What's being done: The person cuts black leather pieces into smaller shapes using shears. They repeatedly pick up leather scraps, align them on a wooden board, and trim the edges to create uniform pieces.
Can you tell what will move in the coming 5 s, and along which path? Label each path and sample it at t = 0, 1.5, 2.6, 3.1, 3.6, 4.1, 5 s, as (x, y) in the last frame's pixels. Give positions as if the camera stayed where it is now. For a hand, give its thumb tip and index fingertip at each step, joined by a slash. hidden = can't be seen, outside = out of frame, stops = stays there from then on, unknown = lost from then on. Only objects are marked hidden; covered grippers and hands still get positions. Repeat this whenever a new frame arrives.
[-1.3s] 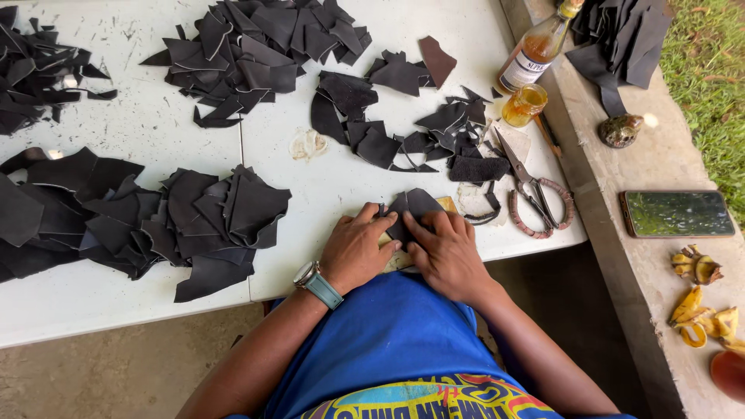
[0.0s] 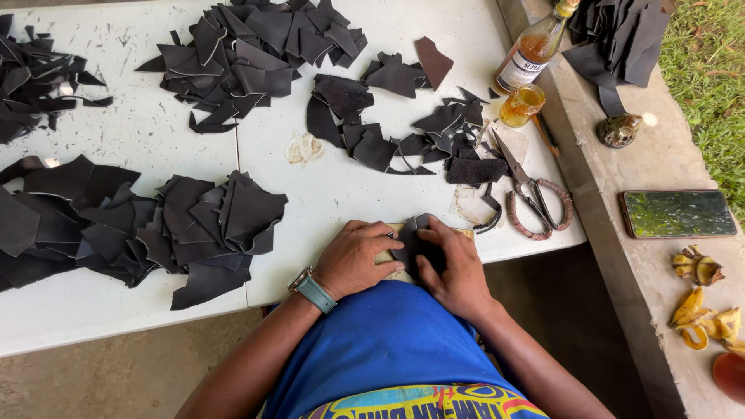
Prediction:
black leather patch with a seam: (417, 242) (406, 200) (408, 201) (417, 225) (416, 217) (412, 217) (422, 213)
small yellowish wooden board: (417, 250) (401, 217) (400, 215) (408, 227) (407, 225) (402, 223) (409, 220)
left hand: (399, 268)/(398, 248) (386, 227)/(390, 218) (386, 223)/(391, 214) (392, 237)/(400, 229) (397, 243)/(399, 230) (397, 238)/(397, 226) (397, 233)/(396, 223)
right hand: (424, 260)/(435, 219) (406, 226)/(399, 178) (423, 239)/(415, 190) (424, 240)/(430, 191) (416, 234)/(413, 199) (421, 242)/(414, 202) (438, 276)/(439, 238)

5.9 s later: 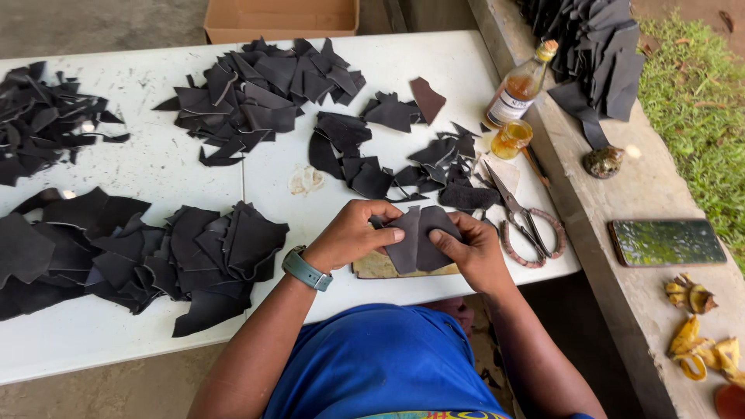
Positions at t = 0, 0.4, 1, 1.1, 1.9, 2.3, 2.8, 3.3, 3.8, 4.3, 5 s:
black leather patch with a seam: (418, 239) (405, 236) (390, 224) (394, 220) (388, 230) (409, 233) (403, 175) (398, 150) (391, 153) (399, 173) (299, 251)
shears with wrapped handles: (516, 211) (516, 211) (516, 211) (516, 211) (527, 217) (490, 198) (491, 207) (436, 225) (429, 224) (434, 220) (531, 207)
left hand: (401, 231)/(403, 219) (403, 211)/(403, 215) (359, 192)/(376, 193) (361, 199)/(378, 196) (380, 213)/(385, 193) (408, 202)/(396, 146) (411, 197)/(410, 162) (407, 177)/(404, 135) (405, 182)/(400, 140) (412, 199)/(411, 156) (304, 256)/(306, 219)
right hand: (434, 233)/(431, 225) (419, 217)/(416, 217) (403, 236)/(399, 222) (408, 233)/(404, 219) (534, 253)/(549, 237) (433, 233)/(448, 232) (443, 226)/(451, 236) (406, 241)/(406, 240) (405, 245)/(410, 256) (405, 235)/(410, 252) (509, 228)/(533, 216)

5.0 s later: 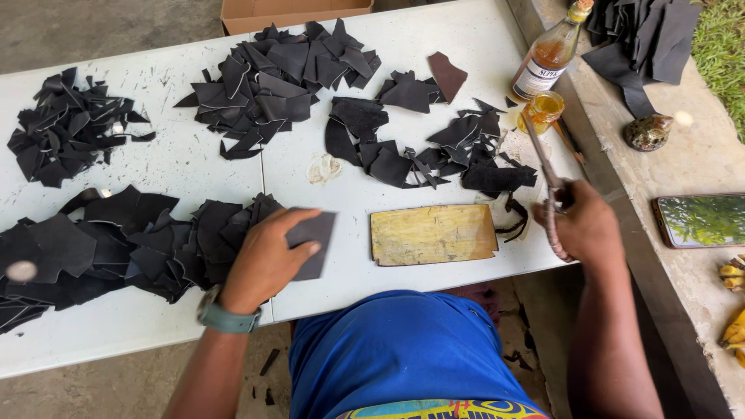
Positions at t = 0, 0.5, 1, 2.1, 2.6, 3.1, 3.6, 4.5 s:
black leather patch with a seam: (307, 243) (272, 237) stops
shears with wrapped handles: (552, 186) (526, 188) stops
star-shaped black leather scrap: (409, 92) (409, 92) (409, 92) (417, 132) (399, 105) (342, 139) (390, 130) (361, 150)
oblong black leather scrap: hidden hidden hidden hidden hidden (401, 157) (417, 143) (412, 175)
brown leather scrap: (447, 76) (447, 76) (447, 76) (423, 89) (424, 94) stops
left hand: (315, 247)/(314, 210) (366, 198)/(359, 167) (403, 192)/(384, 175) (404, 155)/(396, 131) (392, 130)/(386, 109) (348, 148)/(351, 143) (396, 134)/(390, 140) (389, 169)/(373, 147)
right hand: (532, 209)/(561, 194) (488, 198)/(491, 176) (430, 136)/(437, 117) (425, 135)/(433, 122) (422, 122)/(423, 112) (422, 157)/(415, 140) (421, 159)/(407, 155) (413, 181)/(411, 176)

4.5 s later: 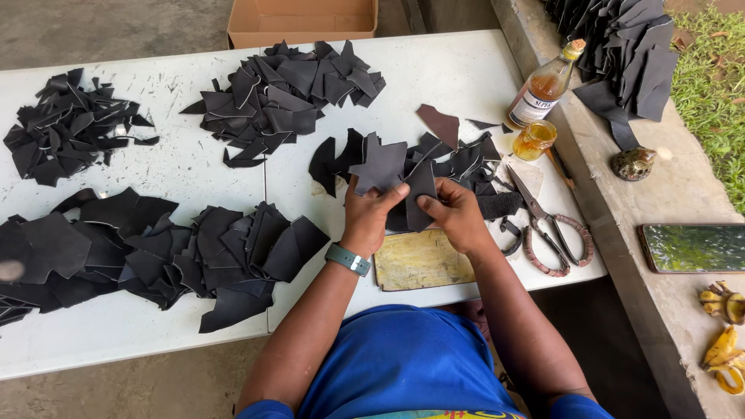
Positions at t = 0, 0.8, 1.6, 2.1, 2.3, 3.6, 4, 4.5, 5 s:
star-shaped black leather scrap: (380, 165) (347, 141) (379, 206) (378, 203) (381, 203) (382, 206) (385, 206) (386, 206) (375, 204)
oblong black leather scrap: (420, 193) (452, 208) (420, 213) stops
left hand: (401, 186)/(386, 164) (352, 154)/(360, 154) (388, 225)/(374, 203) (385, 224)/(370, 203) (381, 222)/(373, 205) (388, 227)/(375, 201) (361, 212)/(374, 200) (364, 211)/(378, 201) (383, 223)/(367, 201)
right hand: (421, 199)/(419, 194) (454, 209)/(451, 202) (422, 224)/(419, 210) (423, 225)/(420, 207) (426, 227)/(421, 206) (427, 222)/(421, 200) (439, 210)/(427, 200) (436, 214)/(426, 203) (425, 222)/(421, 206)

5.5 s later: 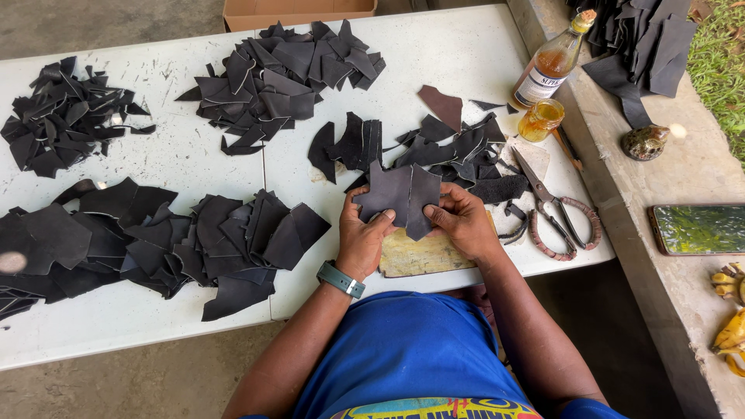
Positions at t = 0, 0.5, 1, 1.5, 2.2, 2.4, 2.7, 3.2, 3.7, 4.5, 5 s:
star-shaped black leather scrap: (385, 193) (393, 195) (409, 221) (413, 206) (433, 201) (435, 220) (428, 224) stops
oblong black leather scrap: (423, 201) (427, 210) (444, 227) (448, 223) (450, 232) (464, 212) (454, 215) stops
left hand: (392, 210)/(377, 188) (372, 196)/(384, 192) (391, 228)/(402, 236) (385, 213)/(397, 220) (405, 206)/(408, 201) (427, 265)/(427, 270) (406, 244)/(399, 232) (410, 258)/(399, 223) (405, 235)/(391, 212) (393, 242)/(386, 198) (403, 253)/(402, 219)
right hand: (427, 209)/(424, 193) (450, 212)/(445, 213) (464, 225)/(459, 208) (468, 226)/(465, 207) (466, 253)/(468, 214) (472, 212)/(466, 175) (471, 208)/(469, 180) (473, 253)/(472, 218) (456, 272)/(466, 245) (484, 262)/(492, 226) (482, 258)/(486, 229)

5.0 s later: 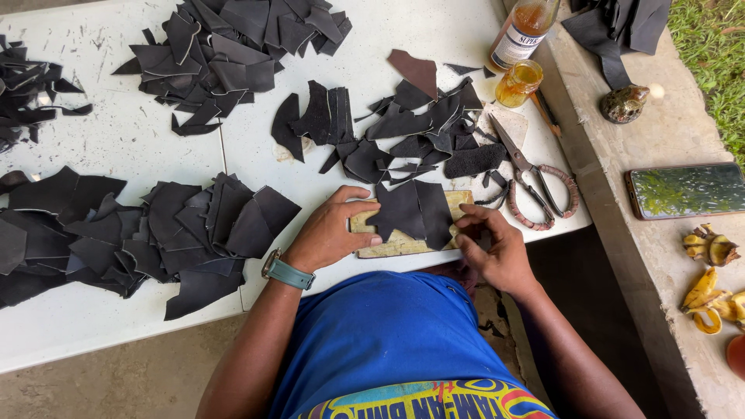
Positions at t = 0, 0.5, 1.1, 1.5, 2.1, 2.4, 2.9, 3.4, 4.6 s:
oblong black leather scrap: (434, 214) (434, 214) (451, 212) (442, 213) (433, 212) (432, 209) (430, 207) (429, 217) (432, 211)
left hand: (378, 238)/(376, 202) (356, 200)/(355, 189) (390, 214)/(367, 173) (400, 202)/(411, 190) (402, 188)/(405, 179) (407, 187)/(409, 176) (404, 187)/(406, 177) (407, 188)/(412, 179) (411, 182)/(412, 178)
right hand: (460, 240)/(464, 209) (478, 215)/(478, 197) (438, 194)/(445, 181) (431, 198)/(426, 174) (427, 195)/(430, 184) (425, 199)/(429, 186) (422, 199)/(427, 187) (426, 191)/(426, 182) (421, 185)/(426, 174)

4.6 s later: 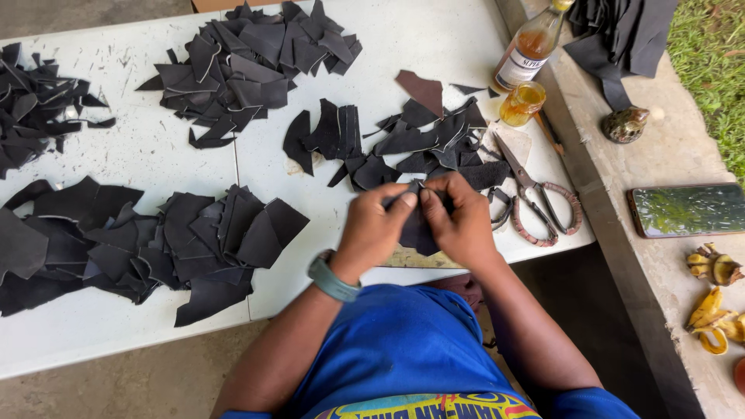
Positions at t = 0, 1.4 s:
star-shaped black leather scrap: (406, 215) (386, 188)
oblong black leather scrap: (430, 220) (430, 199)
left hand: (413, 196)/(414, 193) (400, 224)/(398, 183)
right hand: (423, 199)/(427, 188) (421, 224)/(415, 208)

